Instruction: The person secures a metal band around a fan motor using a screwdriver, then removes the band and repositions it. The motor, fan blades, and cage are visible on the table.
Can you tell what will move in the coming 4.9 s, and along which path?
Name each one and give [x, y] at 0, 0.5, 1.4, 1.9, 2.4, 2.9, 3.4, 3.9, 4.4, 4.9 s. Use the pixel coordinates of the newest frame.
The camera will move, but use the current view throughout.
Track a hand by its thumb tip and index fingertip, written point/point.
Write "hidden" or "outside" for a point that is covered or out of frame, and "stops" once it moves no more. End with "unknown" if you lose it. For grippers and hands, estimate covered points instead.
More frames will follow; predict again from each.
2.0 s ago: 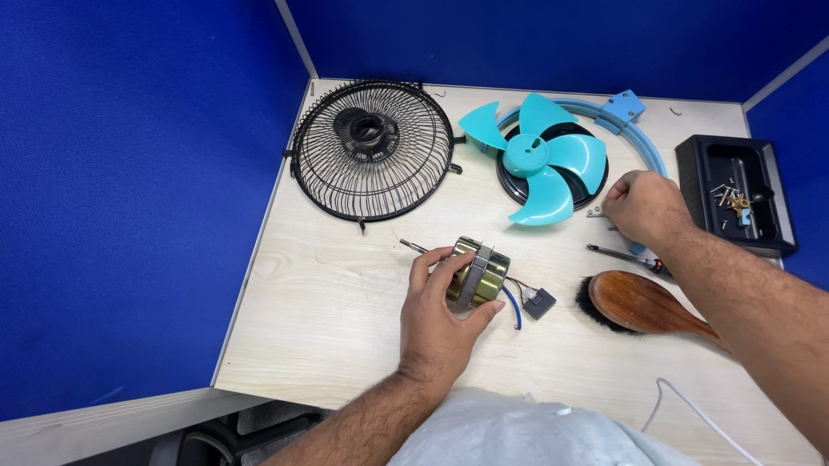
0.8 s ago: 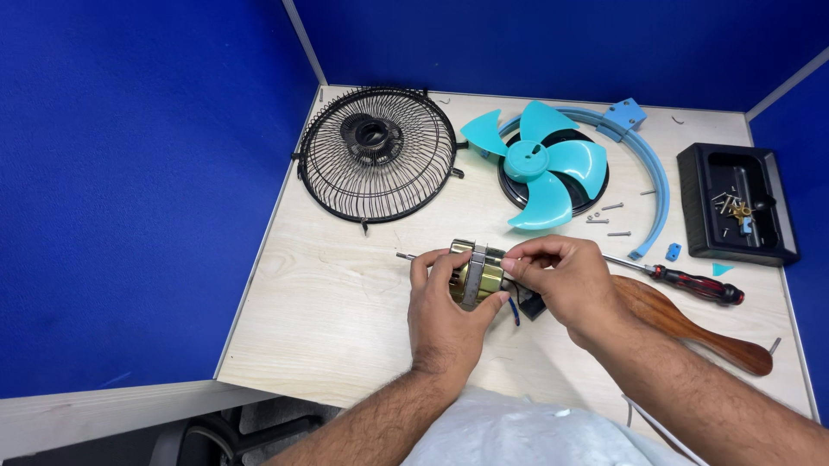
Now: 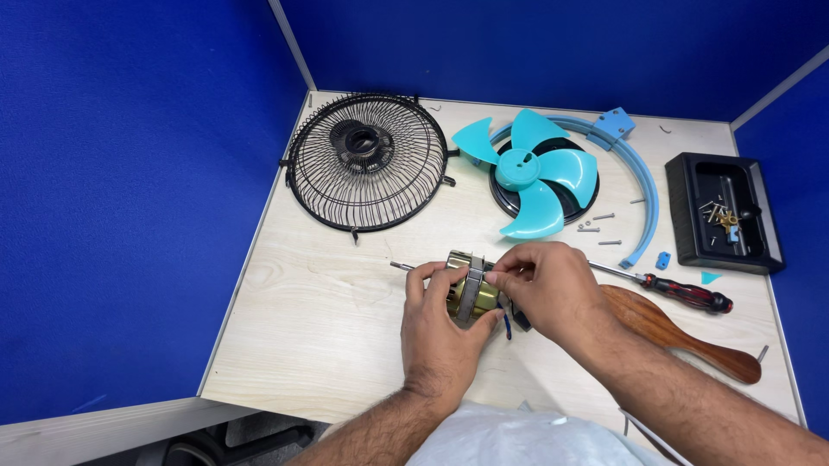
right hand: [490, 281]/[503, 281] [498, 279]/[505, 275] [515, 293]/[499, 263] [496, 283]/[498, 274] [500, 277]/[501, 278] [500, 271]/[506, 269] [498, 278]/[504, 273] [522, 260]/[508, 256] [511, 267]/[511, 261] [494, 276]/[499, 272]

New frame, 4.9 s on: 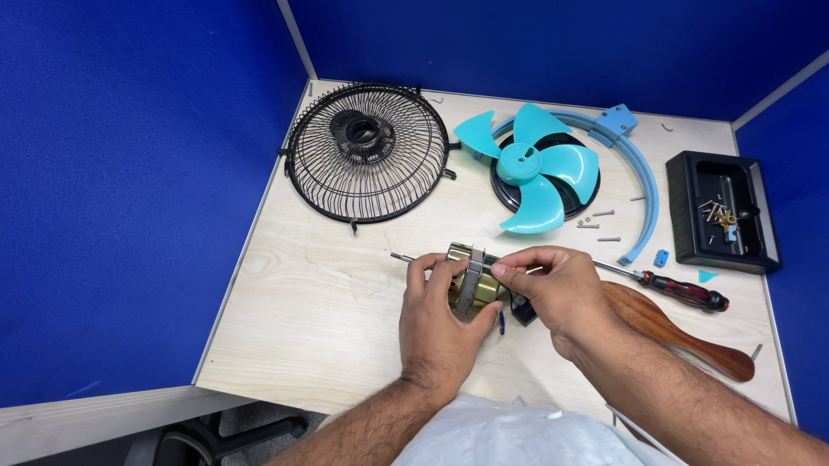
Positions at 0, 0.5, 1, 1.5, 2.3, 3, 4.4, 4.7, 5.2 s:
right hand: [494, 271]/[499, 267] [492, 276]/[496, 274] [492, 277]/[492, 268] [497, 281]/[497, 273] [496, 278]/[494, 270] [497, 275]/[495, 270] [502, 279]/[496, 273] stops

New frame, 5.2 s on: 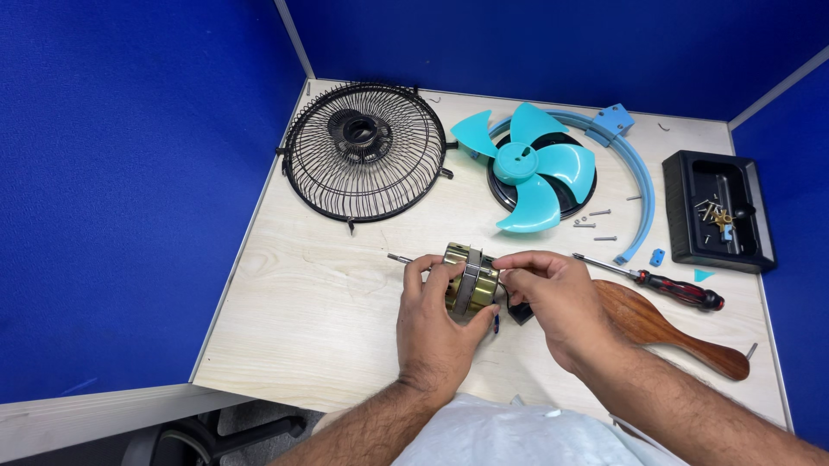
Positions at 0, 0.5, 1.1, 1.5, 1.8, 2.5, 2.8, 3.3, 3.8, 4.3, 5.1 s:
red and black screwdriver: [653, 281] [653, 281] [653, 281] [653, 281] [653, 281] [653, 281] [653, 281] [653, 281] [653, 281] [657, 276] [577, 262]
left hand: [492, 315]/[456, 271] [492, 315]/[456, 268] [490, 316]/[454, 270] [492, 315]/[454, 271] [493, 315]/[455, 270] [492, 313]/[455, 268] [491, 313]/[456, 268] [492, 313]/[456, 268] [494, 314]/[457, 267] [481, 313]/[460, 263] [439, 309]/[468, 263]
right hand: [505, 277]/[494, 269] [502, 285]/[490, 274] [506, 290]/[492, 274] [506, 284]/[492, 274] [505, 284]/[493, 270] [525, 291]/[496, 258] [532, 291]/[496, 254] [539, 283]/[499, 248] [625, 262]/[620, 236] [661, 294]/[671, 277] [585, 262]/[577, 263]

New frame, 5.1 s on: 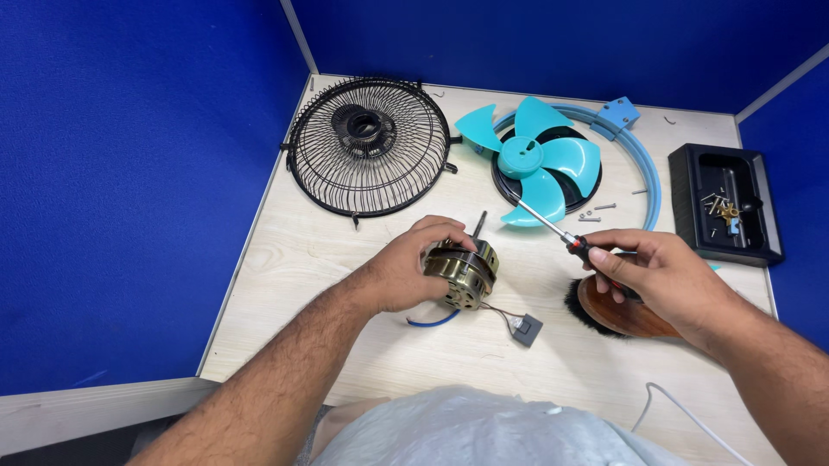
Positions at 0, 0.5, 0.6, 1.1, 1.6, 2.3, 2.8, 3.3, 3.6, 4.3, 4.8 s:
red and black screwdriver: [582, 249] [590, 275] [588, 285] [583, 294] [584, 283] [574, 275] [566, 282] [563, 283] [565, 286] [556, 298] [560, 307]
left hand: [443, 298]/[472, 252] [427, 274]/[483, 272] [432, 276]/[487, 272] [419, 237]/[449, 212] [476, 298]/[452, 247] [473, 291]/[450, 257] [465, 283]/[452, 260] [456, 265]/[453, 250] [453, 253]/[449, 244] [452, 251]/[450, 229] [456, 262]/[465, 229]
right hand: [590, 250]/[581, 253] [591, 284]/[587, 287] [590, 298]/[587, 295] [587, 314]/[587, 298] [591, 303]/[590, 291] [575, 292]/[576, 282] [567, 301]/[569, 284] [569, 291]/[568, 284] [568, 298]/[570, 287] [559, 325]/[570, 297] [573, 335]/[582, 319]

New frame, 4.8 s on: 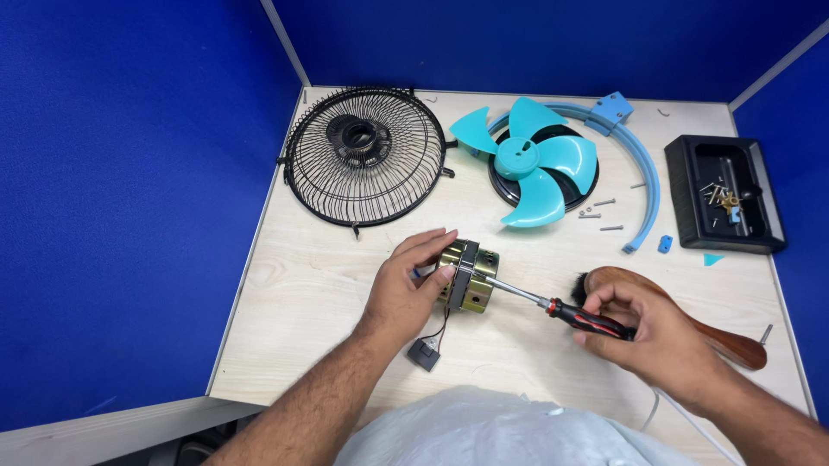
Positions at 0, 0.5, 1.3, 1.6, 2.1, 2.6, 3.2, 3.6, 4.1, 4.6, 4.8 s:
brass fan motor: [465, 276] [474, 288] stops
red and black screwdriver: [561, 309] [575, 318] [572, 300] [570, 297] [573, 293] [576, 296] [575, 292] [574, 288] stops
left hand: [453, 271]/[460, 236] [467, 294]/[477, 263] [458, 299]/[482, 267] [460, 301]/[487, 269] [463, 298]/[490, 271] [459, 295]/[489, 269] [457, 296]/[487, 270] [456, 295]/[488, 267] [458, 298]/[487, 270] stops
right hand: [577, 336]/[586, 318] [587, 328]/[597, 327] [596, 307]/[594, 296] [598, 283]/[589, 287] [614, 264]/[596, 281] [627, 264]/[606, 285] [631, 288]/[609, 279] [629, 259]/[611, 291] [631, 254]/[610, 277] [622, 248]/[612, 268] [622, 260]/[602, 266]

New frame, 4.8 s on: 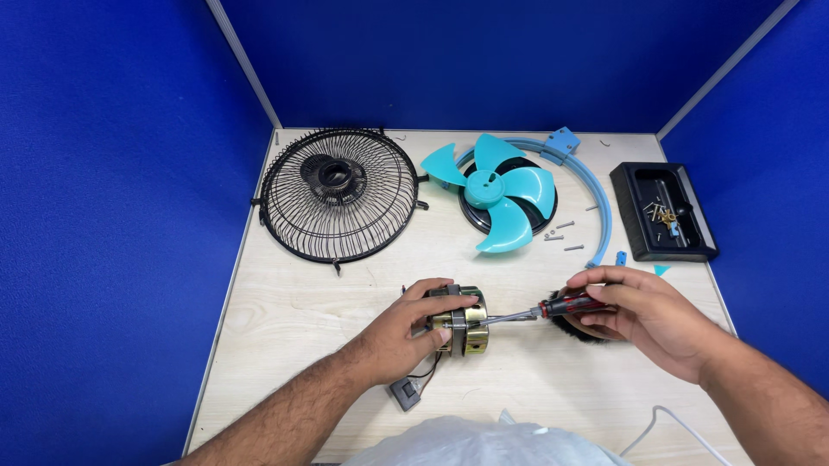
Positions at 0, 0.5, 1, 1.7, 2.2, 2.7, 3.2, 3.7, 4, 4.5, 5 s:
red and black screwdriver: [552, 308] [553, 307] [553, 300] [551, 295] [554, 298] [558, 304] [556, 314] [574, 309] [569, 307] [565, 312] [562, 313]
left hand: [448, 334]/[477, 303] [446, 332]/[474, 300] [447, 337]/[475, 304] [448, 340]/[478, 307] [448, 338]/[476, 307] [448, 336]/[476, 303] [450, 338]/[476, 305] [457, 327]/[480, 299] [458, 325]/[480, 297] [459, 329]/[474, 293] [477, 350]/[472, 290]
right hand: [594, 282]/[577, 290] [592, 274]/[580, 293] [596, 265]/[584, 278] [607, 253]/[583, 261] [599, 262]/[587, 276] [592, 268]/[585, 283] [577, 277]/[579, 305] [628, 279]/[606, 298] [620, 283]/[601, 299] [617, 290]/[598, 302] [614, 291]/[593, 305]

